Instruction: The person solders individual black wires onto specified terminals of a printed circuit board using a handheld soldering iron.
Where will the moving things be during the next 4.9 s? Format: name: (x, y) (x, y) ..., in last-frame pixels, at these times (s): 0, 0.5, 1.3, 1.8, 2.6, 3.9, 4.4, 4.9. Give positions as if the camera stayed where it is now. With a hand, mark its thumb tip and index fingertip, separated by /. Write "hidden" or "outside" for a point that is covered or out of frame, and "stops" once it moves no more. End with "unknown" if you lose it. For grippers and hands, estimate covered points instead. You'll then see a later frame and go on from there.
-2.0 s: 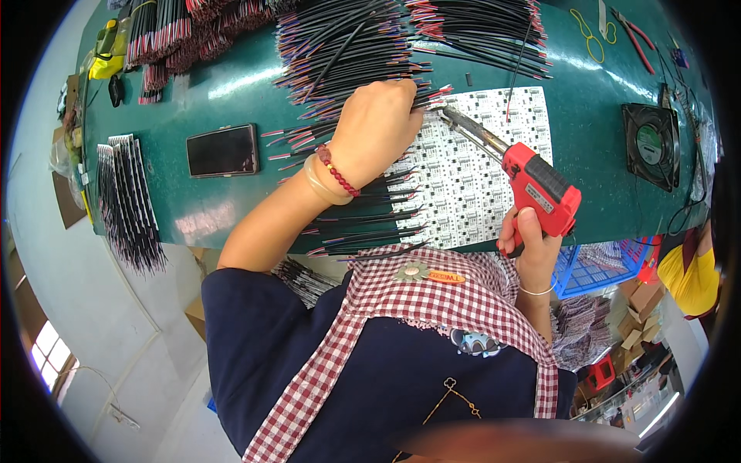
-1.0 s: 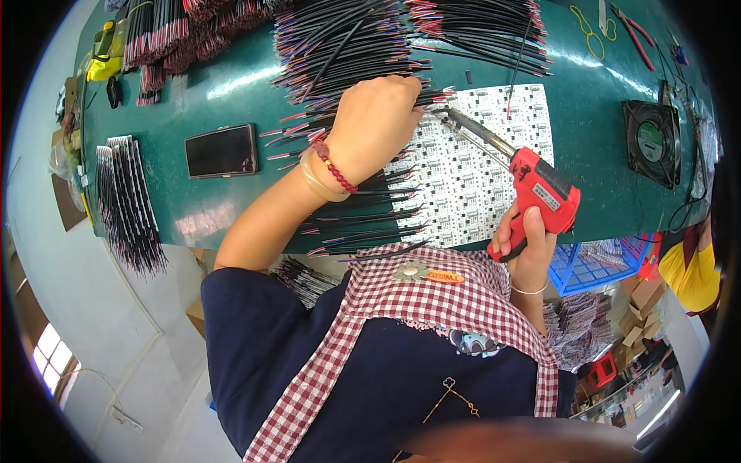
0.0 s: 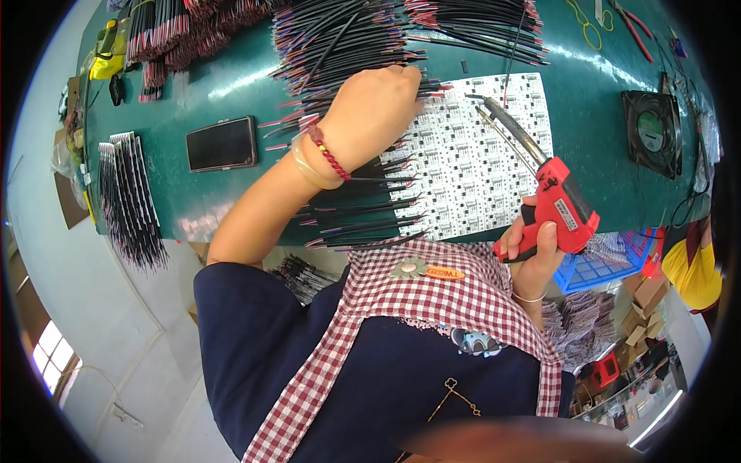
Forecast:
red soldering gun: (556, 192) (551, 194) (528, 192) (513, 189) (527, 191) (516, 195) (516, 196) (513, 203)
handful of black wires: (370, 104) (351, 126) (363, 142) (364, 137) (365, 134) hidden (365, 131) (367, 130)
left hand: (412, 98)/(399, 90) (392, 112)/(388, 100) (413, 122)/(391, 126) (412, 115)/(393, 118) (413, 115)/(392, 118) unknown
right hand: (553, 220)/(529, 196) (553, 229)/(524, 198) (524, 222)/(505, 199) (504, 220)/(492, 206) (519, 222)/(505, 201) (510, 224)/(495, 210) (505, 226)/(494, 209) (502, 230)/(491, 214)

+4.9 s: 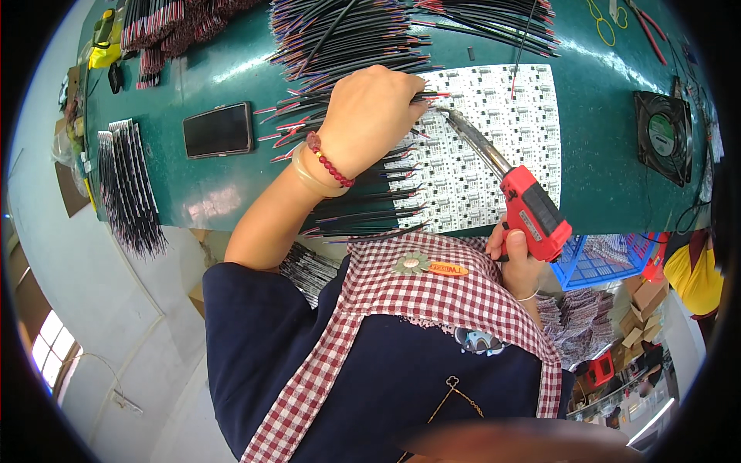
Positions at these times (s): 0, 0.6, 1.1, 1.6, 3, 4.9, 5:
red soldering gun: (524, 199) (527, 206) (543, 207) (550, 209) (523, 209) (523, 216) (523, 215)
handful of black wires: (370, 113) (373, 112) (321, 109) (370, 133) stops
left hand: (422, 103)/(410, 97) (426, 104)/(410, 97) (373, 96)/(361, 87) (411, 130)/(403, 115) (423, 126)/(402, 119) (422, 124)/(405, 113) (422, 124)/(404, 112)
right hand: (511, 228)/(500, 209) (510, 237)/(499, 211) (532, 239)/(519, 205) (540, 241)/(523, 208) (511, 239)/(496, 238) (512, 247)/(503, 217) (510, 246)/(501, 216)

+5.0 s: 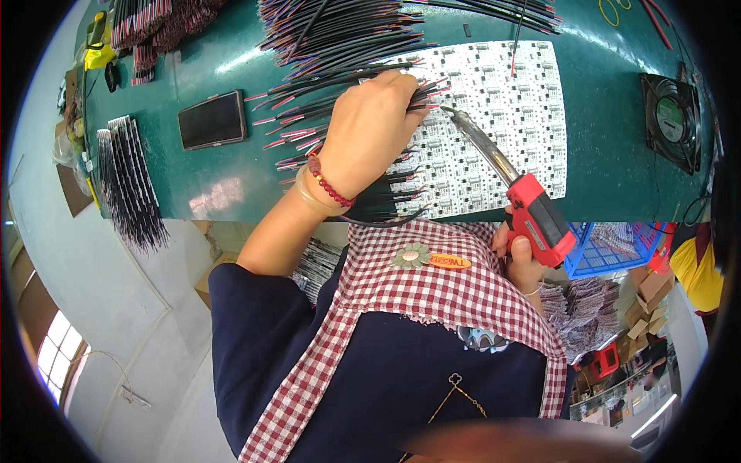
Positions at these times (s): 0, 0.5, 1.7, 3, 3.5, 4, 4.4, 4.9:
red soldering gun: (530, 207) (533, 208) (537, 215) (527, 183) (529, 186) (523, 181) (529, 181) (538, 185)
left hand: (424, 110)/(405, 98) (425, 109)/(406, 98) (422, 109)/(410, 97) (412, 102)/(400, 95) (412, 103)/(399, 98) (418, 103)/(402, 100) (417, 95)/(398, 98) (414, 92)/(398, 84)
right hand: (515, 240)/(507, 206) (517, 239)/(507, 205) (515, 246)/(501, 231) (514, 219)/(503, 188) (517, 221)/(502, 191) (511, 215)/(500, 190) (515, 215)/(503, 186) (527, 220)/(513, 188)

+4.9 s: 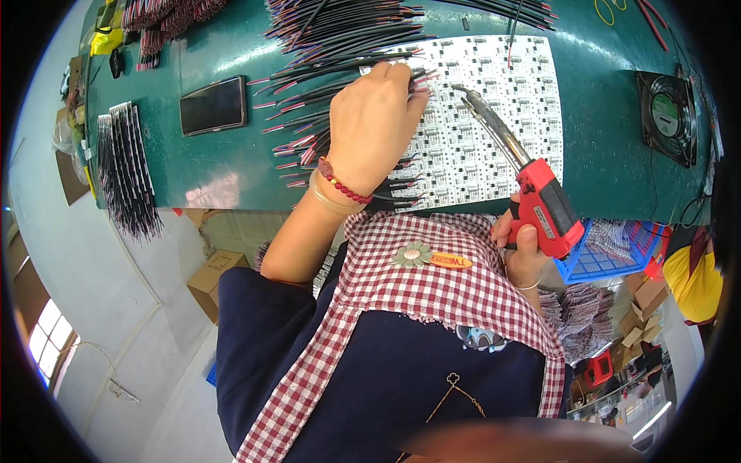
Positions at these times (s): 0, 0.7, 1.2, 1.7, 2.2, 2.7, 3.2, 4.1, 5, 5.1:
red soldering gun: (540, 192) (536, 203) (533, 200) (531, 204) (531, 201) (535, 202) (530, 204) (529, 199) (533, 219) (533, 220)
handful of black wires: (369, 115) (375, 140) (375, 134) (376, 131) (376, 131) (377, 132) (372, 127) (373, 125) (382, 138) (382, 138)
left hand: (417, 92)/(401, 83) (420, 116)/(409, 107) (425, 115)/(402, 115) (423, 113)/(404, 114) (423, 112)/(402, 114) (421, 114)/(404, 114) (423, 113)/(409, 103) (423, 111)/(408, 101) (432, 124)/(415, 119) (433, 124)/(415, 119)
right hand: (526, 227)/(514, 193) (529, 238)/(512, 203) (524, 235)/(509, 201) (516, 237)/(505, 210) (518, 234)/(507, 205) (525, 237)/(512, 203) (519, 236)/(504, 221) (516, 232)/(507, 203) (521, 251)/(511, 220) (516, 250)/(508, 221)

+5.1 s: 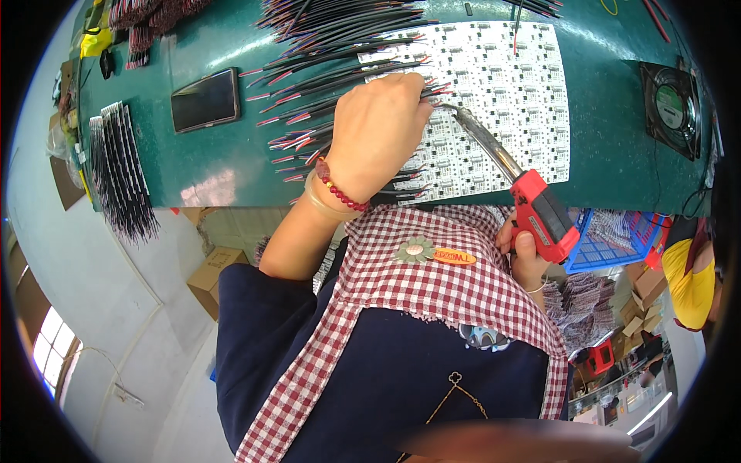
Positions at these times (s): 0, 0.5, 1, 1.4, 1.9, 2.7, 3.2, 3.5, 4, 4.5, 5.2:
red soldering gun: (534, 203) (536, 207) (526, 208) (546, 212) (553, 217) (536, 212) (530, 211) (535, 211) (537, 207) (535, 210) (528, 217)
handful of black wires: (375, 122) (375, 118) (375, 116) (374, 116) (341, 77) (372, 144) stops
left hand: (427, 105)/(408, 100) (426, 103)/(408, 99) (426, 101)/(407, 96) (425, 100)/(408, 95) (352, 73)/(346, 64) (426, 119)/(408, 119) (427, 114)/(406, 123) (426, 113)/(406, 123) (434, 118)/(410, 117) stops
right hand: (519, 234)/(508, 205) (521, 237)/(506, 223) (506, 237)/(499, 227) (530, 245)/(513, 220) (536, 249)/(527, 201) (522, 243)/(506, 228) (512, 240)/(503, 232) (520, 243)/(506, 226) (528, 243)/(512, 215) (525, 244)/(511, 206) (509, 242)/(502, 234)

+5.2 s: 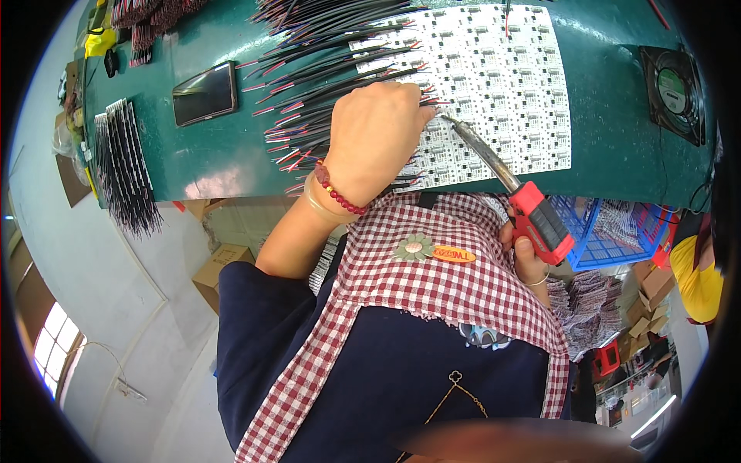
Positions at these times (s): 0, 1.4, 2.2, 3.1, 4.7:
red soldering gun: (530, 212) (538, 210) (554, 219) (536, 217) (536, 222)
handful of black wires: (370, 133) (369, 122) (371, 149) (376, 158) (375, 155)
left hand: (430, 112)/(404, 112) (423, 110)/(410, 104) (427, 134)/(422, 125) (430, 132)/(411, 134) (432, 131)/(410, 135)
right hand: (511, 237)/(504, 230) (517, 238)/(507, 224) (539, 252)/(529, 206) (520, 249)/(509, 237) (518, 253)/(510, 237)

